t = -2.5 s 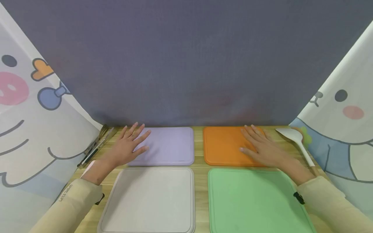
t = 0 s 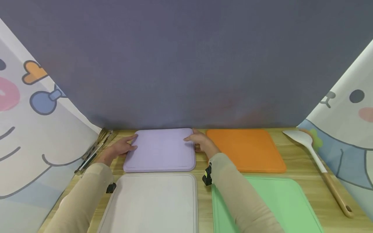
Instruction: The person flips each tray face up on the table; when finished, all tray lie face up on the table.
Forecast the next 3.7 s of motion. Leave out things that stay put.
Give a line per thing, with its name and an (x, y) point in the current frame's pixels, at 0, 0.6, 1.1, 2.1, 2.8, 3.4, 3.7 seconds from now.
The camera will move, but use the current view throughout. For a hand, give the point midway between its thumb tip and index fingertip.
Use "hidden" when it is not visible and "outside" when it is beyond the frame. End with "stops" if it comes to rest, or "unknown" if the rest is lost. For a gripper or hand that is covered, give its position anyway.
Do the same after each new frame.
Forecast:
purple tray: (161, 150) (160, 149) (160, 148) (156, 146) (152, 142) (154, 137) (163, 134)
left hand: (133, 143) (131, 141) (130, 139) (125, 134) (127, 122) (132, 103) (135, 86)
right hand: (188, 136) (187, 137) (187, 137) (186, 138) (182, 137) (169, 124) (158, 104)

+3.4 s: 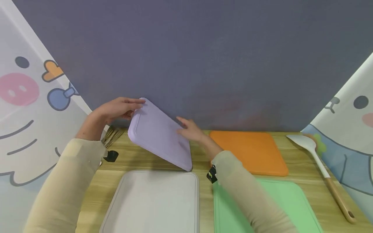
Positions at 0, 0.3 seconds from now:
purple tray: (160, 135) (170, 131)
left hand: (140, 102) (144, 86)
right hand: (175, 124) (165, 103)

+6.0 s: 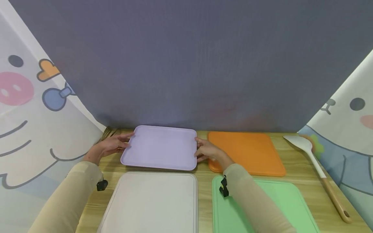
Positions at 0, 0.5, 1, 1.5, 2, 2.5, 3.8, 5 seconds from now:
left hand: (128, 141) (128, 143) (128, 145) (129, 147) (129, 147) (128, 146) (139, 133) (212, 137)
right hand: (194, 148) (193, 148) (192, 149) (192, 149) (192, 149) (193, 148) (207, 136) (276, 143)

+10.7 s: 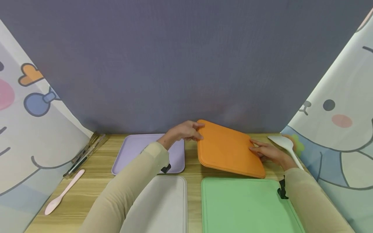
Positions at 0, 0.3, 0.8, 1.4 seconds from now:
orange tray: (228, 149) (228, 148) (232, 148) (241, 149)
left hand: (205, 132) (204, 130) (206, 116) (206, 105)
right hand: (253, 145) (249, 147) (221, 128) (212, 122)

